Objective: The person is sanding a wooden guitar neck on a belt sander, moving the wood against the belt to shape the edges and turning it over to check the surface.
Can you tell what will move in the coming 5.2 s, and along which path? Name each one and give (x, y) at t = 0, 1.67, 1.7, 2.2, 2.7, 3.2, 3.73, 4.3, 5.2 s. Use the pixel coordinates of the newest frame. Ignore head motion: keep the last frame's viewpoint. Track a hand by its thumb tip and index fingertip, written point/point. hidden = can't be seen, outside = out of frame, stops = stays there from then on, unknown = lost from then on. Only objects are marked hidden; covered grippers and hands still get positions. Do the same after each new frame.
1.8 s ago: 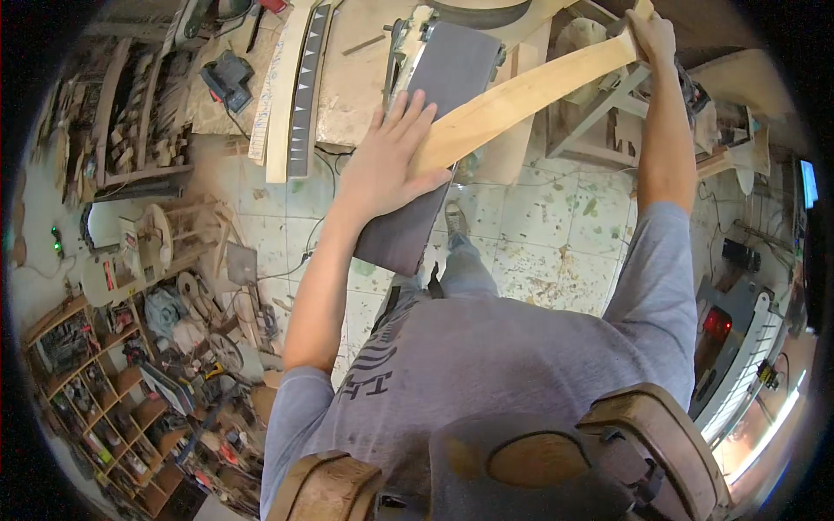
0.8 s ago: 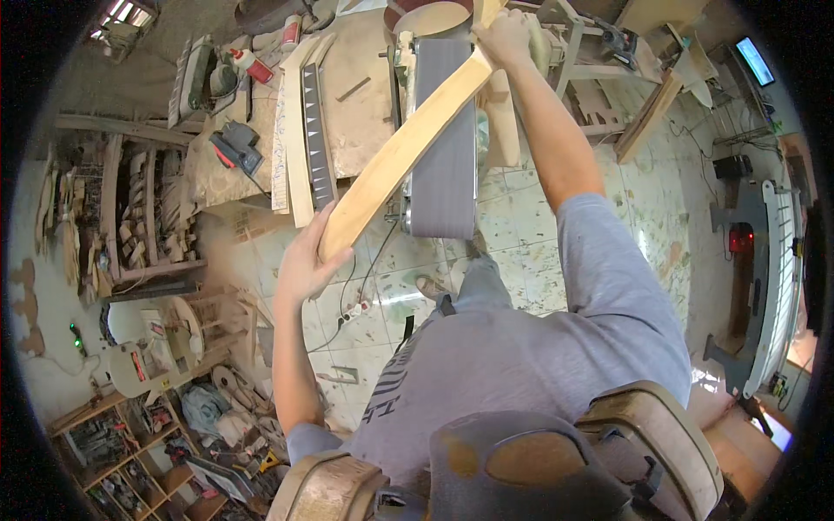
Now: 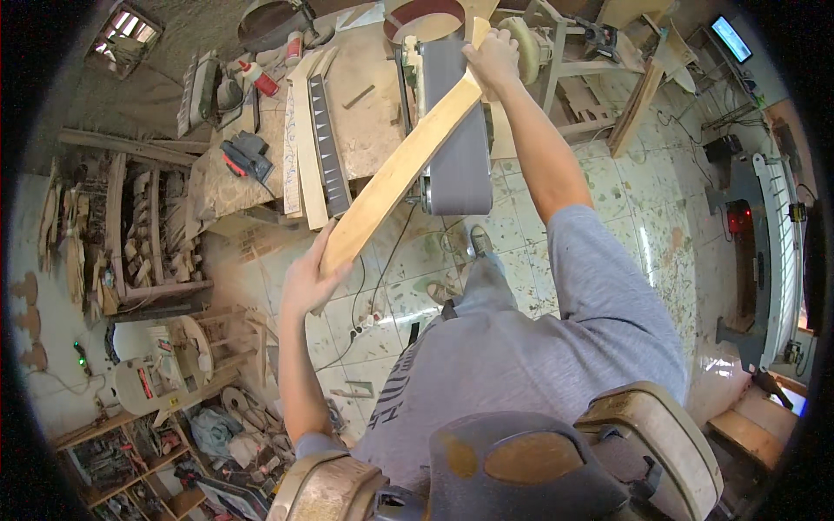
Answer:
light wooden guitar neck blank: (410, 155) (430, 115) (429, 116) (414, 134) (483, 93) (500, 84) (452, 99) (418, 134) (405, 159)
left hand: (351, 264)/(330, 223) (337, 165)/(329, 146) (333, 170)/(325, 150) (321, 193)/(314, 169) (407, 125)/(386, 96) (453, 109)/(419, 83) (383, 159)/(356, 132) (352, 216)/(324, 178) (343, 300)/(332, 257)
right hand: (465, 48)/(491, 36) (505, 28)/(531, 24) (501, 30)/(528, 26) (492, 41)/(518, 35) (551, 28)/(576, 27) (551, 8)/(568, 8) (510, 15)/(526, 10) (480, 36)/(504, 30) (457, 22)/(471, 22)

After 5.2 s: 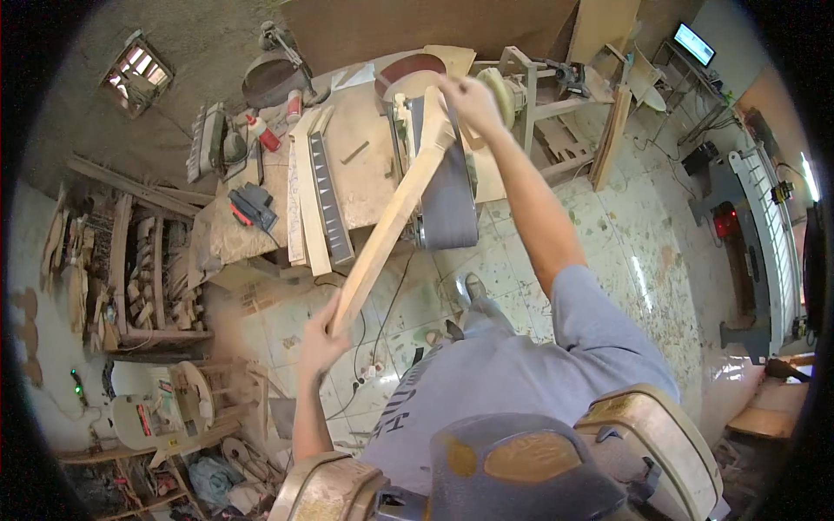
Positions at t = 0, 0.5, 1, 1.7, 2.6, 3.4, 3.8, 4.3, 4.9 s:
light wooden guitar neck blank: (403, 203) (440, 167) (485, 136) (522, 106) (520, 95) (524, 91) (502, 96) (443, 139) (464, 160)
left hand: (349, 335)/(339, 296) (420, 314)/(443, 274) (460, 141)/(488, 136) (475, 50)/(523, 74) (460, 45)/(512, 57) (472, 52)/(513, 52) (456, 44)/(512, 75) (358, 247)/(355, 211) (372, 188)/(366, 173)
right hand: (442, 79)/(454, 78) (484, 87)/(443, 85) (501, 38)/(483, 36) (536, 141)/(509, 150) (537, 155)/(502, 159) (520, 107)/(479, 107) (494, 29)/(460, 25) (522, 91)/(522, 65) (563, 129)/(550, 115)

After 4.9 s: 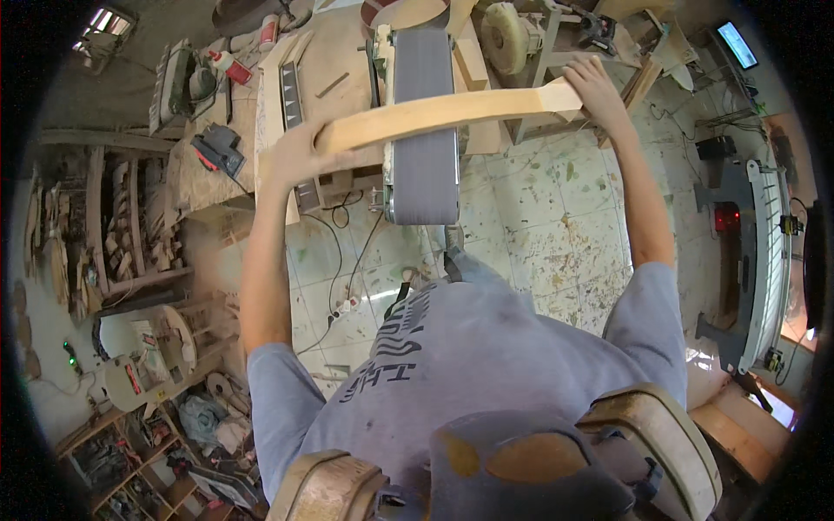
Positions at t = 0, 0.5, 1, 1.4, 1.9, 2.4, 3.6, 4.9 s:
light wooden guitar neck blank: (450, 109) (426, 86) (445, 88) (458, 84) (433, 88) (495, 82) (506, 82) (527, 88)
left hand: (335, 140)/(329, 121) (282, 102)/(282, 98) (316, 84)/(312, 66) (328, 84)/(320, 67) (294, 97)/(288, 80) (376, 77)/(364, 57) (379, 73)/(369, 51) (417, 82)/(400, 56)
right hand: (577, 87)/(565, 68) (548, 74)/(541, 54) (590, 94)/(582, 71) (592, 91)/(584, 68) (564, 92)/(554, 63) (623, 96)/(612, 70) (622, 105)/(614, 78) (642, 112)/(632, 85)

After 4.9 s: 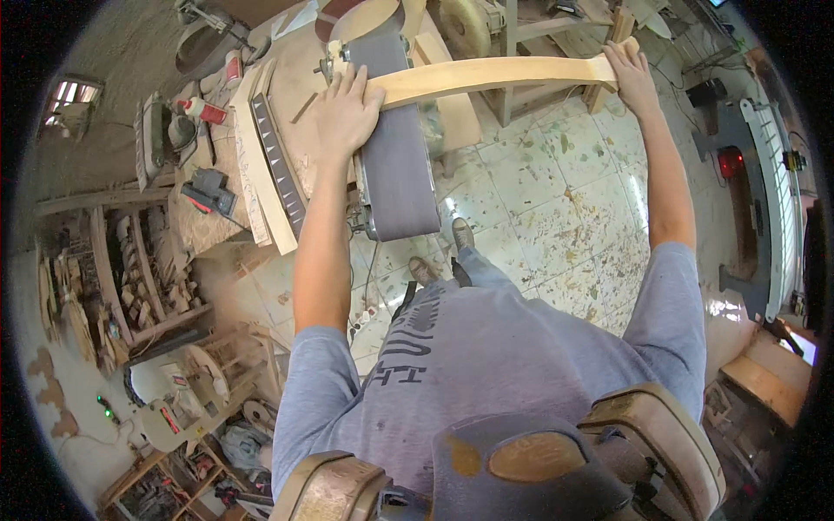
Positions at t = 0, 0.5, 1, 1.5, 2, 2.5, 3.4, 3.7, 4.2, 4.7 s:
light wooden guitar neck blank: (495, 72) (373, 94) (388, 92) (489, 72) (379, 88) (352, 102) (353, 105) (369, 101) (477, 71) (472, 65)
left hand: (381, 90)/(360, 67) (251, 154)/(241, 137) (260, 137)/(252, 119) (380, 100)/(357, 77) (263, 145)/(251, 129) (229, 153)/(231, 141) (228, 152)/(228, 141) (241, 143)/(239, 127) (352, 99)/(333, 79) (380, 117)/(345, 97)
right hand: (622, 72)/(605, 45) (494, 59)/(480, 33) (518, 68)/(504, 39) (617, 69)/(596, 38) (499, 49)/(496, 27) (467, 65)/(464, 40) unknown

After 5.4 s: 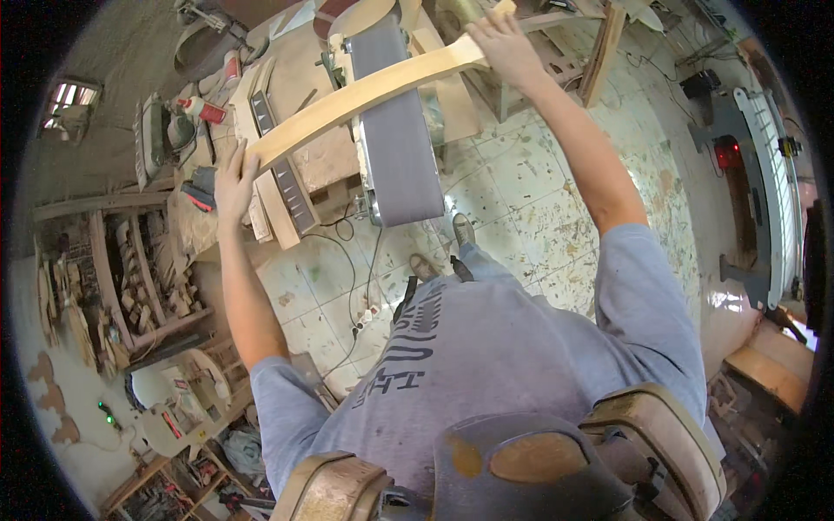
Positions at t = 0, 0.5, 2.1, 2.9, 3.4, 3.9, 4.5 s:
light wooden guitar neck blank: (367, 90) (371, 92) (439, 77) (413, 64) (379, 83) (365, 99) (349, 119)
left hand: (255, 156)/(243, 140) (247, 137)/(245, 123) (313, 114)/(301, 97) (305, 126)/(282, 110) (268, 149)/(250, 129) (260, 156)/(243, 133) (253, 189)/(228, 158)
right hand: (491, 48)/(472, 24) (495, 61)/(485, 37) (567, 63)/(548, 35) (532, 28)/(508, 3) (494, 40)/(480, 19) (490, 57)/(479, 35) (467, 79)/(459, 54)

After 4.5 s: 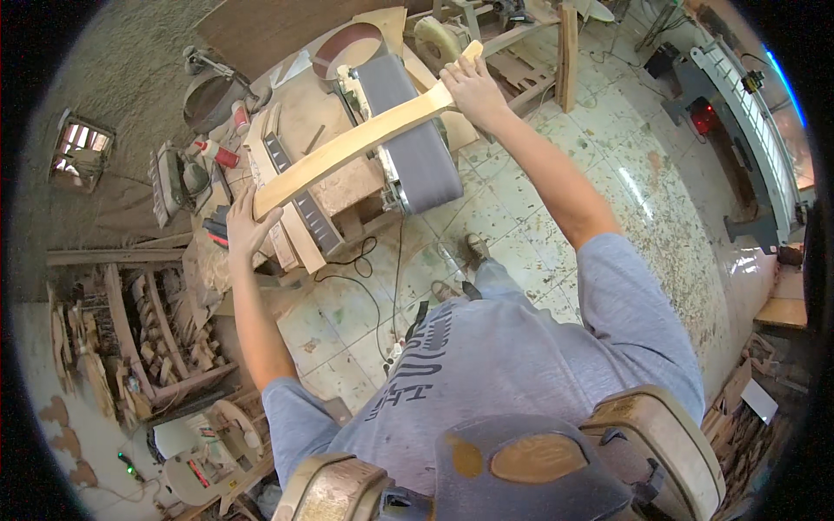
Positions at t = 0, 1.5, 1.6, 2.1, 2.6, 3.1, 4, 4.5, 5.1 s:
light wooden guitar neck blank: (362, 137) (377, 134) (357, 144) (369, 136) (404, 102) (343, 148) (365, 141) (415, 104) (428, 97)
left hand: (279, 211)/(252, 185) (352, 176)/(319, 156) (348, 183)/(313, 168) (326, 154)/(319, 164) (358, 103)/(343, 106) (295, 164)/(285, 176) (325, 148)/(311, 127) (381, 104)/(358, 87) (394, 97)/(371, 79)
right hand: (456, 89)/(445, 70) (409, 122)/(403, 99) (445, 83)/(450, 69) (467, 63)/(466, 56) (490, 35)/(490, 31) (434, 63)/(435, 58) (472, 57)/(471, 51) (509, 31)/(505, 28) (519, 31)/(518, 28)

